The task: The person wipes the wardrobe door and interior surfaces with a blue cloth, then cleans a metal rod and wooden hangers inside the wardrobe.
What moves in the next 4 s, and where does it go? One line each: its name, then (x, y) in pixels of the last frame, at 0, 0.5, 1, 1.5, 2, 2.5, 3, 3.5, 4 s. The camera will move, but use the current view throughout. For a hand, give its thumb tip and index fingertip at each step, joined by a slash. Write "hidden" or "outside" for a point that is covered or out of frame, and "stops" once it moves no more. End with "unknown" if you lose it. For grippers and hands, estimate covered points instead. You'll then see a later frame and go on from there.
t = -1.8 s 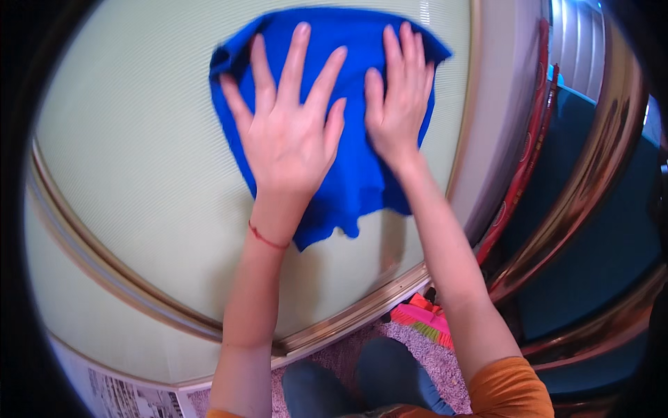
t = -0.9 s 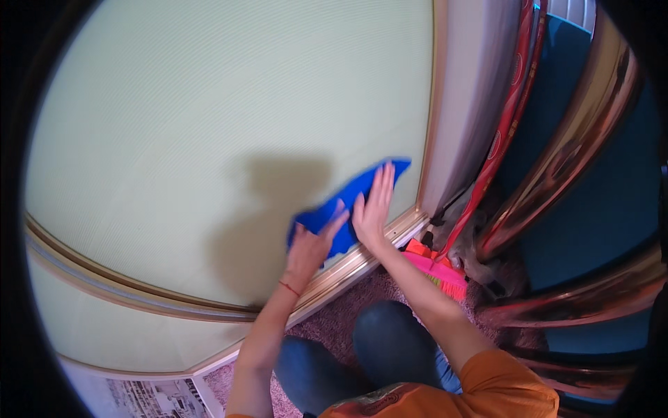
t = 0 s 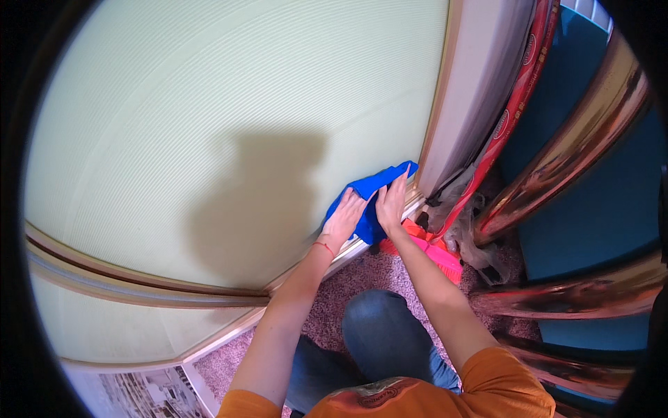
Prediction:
blue cloth: (369, 200) (313, 184) (346, 242) (295, 279) (310, 269) (329, 267) (297, 287) (350, 250) (379, 231)
left hand: (355, 213)/(364, 195) (311, 213)/(303, 197) (342, 264)/(342, 247) (294, 294)/(274, 291) (307, 280)/(282, 282) (340, 276)/(324, 268) (299, 293)/(288, 290) (339, 269)/(337, 257) (376, 254)/(374, 231)
right hand: (384, 183)/(403, 165) (311, 184)/(316, 154) (349, 246)/(349, 226) (304, 292)/(294, 288) (326, 277)/(317, 269) (345, 275)/(338, 264) (316, 285)/(318, 281) (351, 261)/(350, 250) (381, 223)/(388, 216)

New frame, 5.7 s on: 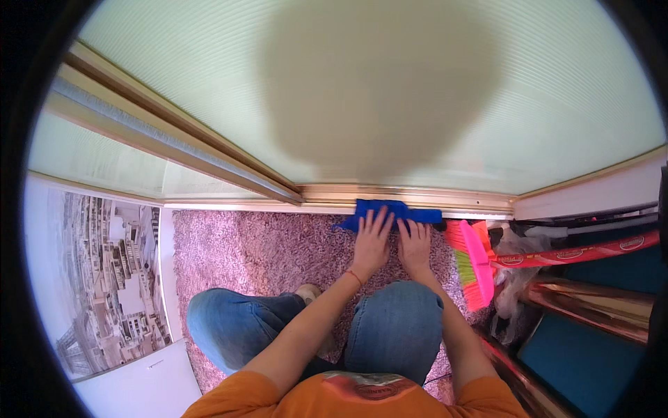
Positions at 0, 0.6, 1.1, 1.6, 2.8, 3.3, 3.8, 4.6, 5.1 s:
blue cloth: (388, 214) (362, 215) (442, 215) (418, 208) (398, 217) (420, 203) (393, 202) (379, 203) (369, 203)
left hand: (382, 241)/(385, 212) (361, 234)/(349, 210) (428, 240)/(442, 220) (413, 211)/(415, 202) (380, 200)/(378, 192) (405, 211)/(406, 192) (385, 208)/(360, 186) (372, 202)/(345, 193) (362, 204)/(334, 192)
right hand: (397, 237)/(397, 217) (375, 232)/(371, 213) (459, 217)/(468, 205) (419, 212)/(425, 203) (422, 205)/(426, 201) (426, 203)/(429, 196) (396, 208)/(396, 188) (376, 208)/(376, 191) (372, 207)/(367, 190)

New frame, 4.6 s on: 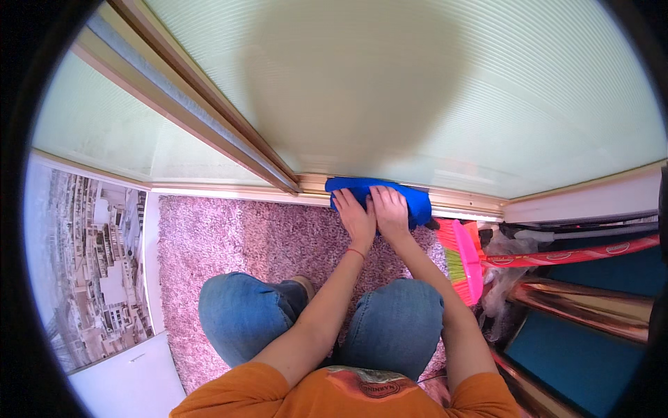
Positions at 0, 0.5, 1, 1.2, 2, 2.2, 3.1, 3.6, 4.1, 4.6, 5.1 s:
blue cloth: (376, 199) (366, 197) (348, 199) (355, 196) (402, 203) (428, 203) (457, 201) (423, 195) (462, 156) (451, 159) hidden
left hand: (368, 197)/(341, 186) (357, 198)/(330, 185) (333, 193)/(305, 182) (342, 197)/(316, 181) (394, 216)/(385, 193) (412, 219)/(412, 193) (445, 217)/(447, 189) (410, 192)/(403, 182) (423, 143)/(418, 135) (354, 59)/(342, 40) unknown
right hand: (373, 203)/(374, 186) (368, 202)/(365, 184) (352, 199)/(346, 185) (343, 200)/(340, 186) (426, 211)/(427, 196) (445, 216)/(452, 200) (457, 207)/(474, 197) (438, 194)/(440, 189) (505, 151)/(514, 122) (511, 177)/(526, 177) unknown

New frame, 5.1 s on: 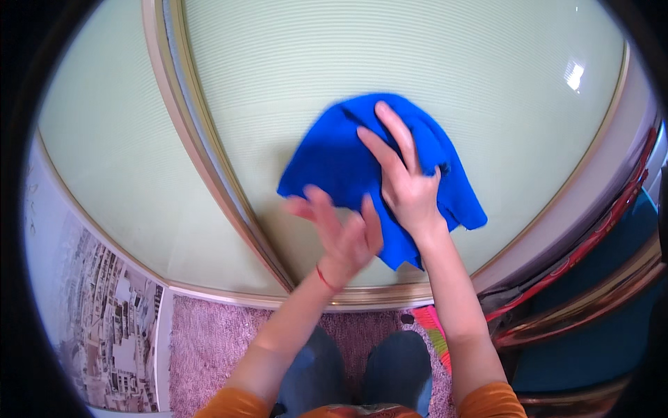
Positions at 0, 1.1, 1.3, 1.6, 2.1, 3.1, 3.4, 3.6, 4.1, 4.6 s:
blue cloth: (371, 167) (344, 252) (334, 192) (322, 167) (393, 231) (466, 209) (466, 192) (407, 222) (230, 220) (276, 273)
left hand: (373, 204)/(352, 194) (353, 256)/(340, 244) (353, 200)/(340, 175) (322, 169)/(308, 142) (394, 235)/(393, 224) (455, 219)/(464, 193) (441, 201)/(445, 177) (363, 234)/(364, 215) (247, 233)/(221, 202) (290, 288)/(274, 277)
right hand: (392, 146)/(378, 124) (363, 260)/(367, 241) (355, 211)/(377, 174) (326, 174)/(337, 145) (404, 229)/(427, 216) (484, 203)/(502, 197) (479, 181)/(483, 171) (426, 225)/(438, 200) (250, 230)/(246, 204) (294, 284)/(285, 264)

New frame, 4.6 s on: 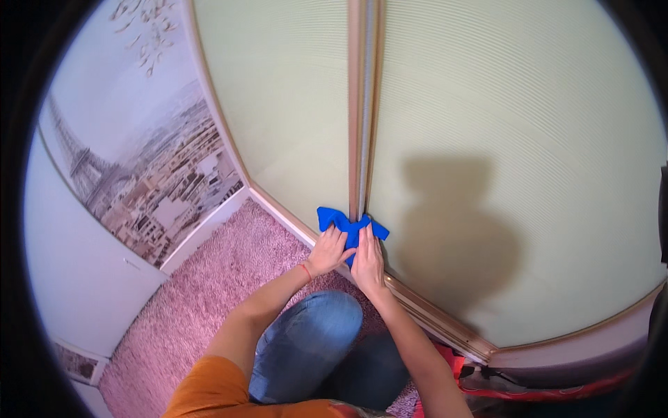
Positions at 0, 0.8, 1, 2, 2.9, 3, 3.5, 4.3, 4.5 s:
blue cloth: (351, 230) (305, 92) (311, 149) (322, 207) (280, 186) (280, 187) (232, 83) (266, 146) (261, 131)
left hand: (353, 250)/(347, 233) (324, 83)/(304, 46) (323, 151)/(316, 119) (320, 214)/(321, 205) (280, 186)/(280, 172) (282, 188)/(280, 174) (229, 72)/(223, 62) (272, 146)/(267, 138) (263, 129)/(255, 113)
right hand: (360, 248)/(364, 226) (325, 104)/(321, 74) (327, 165)/(326, 147) (325, 217)/(328, 215) (284, 190)/(284, 184) (282, 190)/(282, 183) (237, 99)/(232, 87) (265, 154)/(267, 146) (264, 143)/(265, 131)

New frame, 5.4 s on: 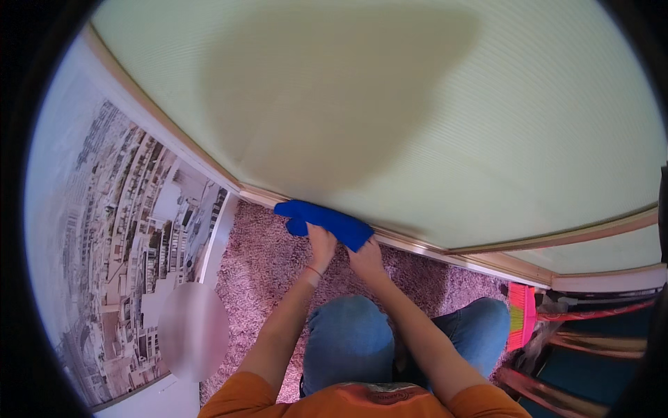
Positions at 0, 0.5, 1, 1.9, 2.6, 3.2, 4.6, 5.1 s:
blue cloth: (326, 222) (368, 234) (271, 198) (414, 249) (389, 243) (424, 258) (286, 209) (374, 220)
left hand: (331, 222)/(326, 210) (370, 239)/(358, 223) (268, 195)/(255, 184) (408, 267)/(408, 254) (378, 263)/(381, 248) (409, 270)/(421, 255) (294, 211)/(280, 202) (393, 232)/(374, 207)
right hand: (351, 247)/(347, 237) (379, 251)/(382, 237) (290, 217)/(282, 203) (439, 271)/(437, 262) (403, 266)/(399, 257) (438, 280)/(438, 267) (318, 238)/(307, 219) (417, 263)/(409, 241)

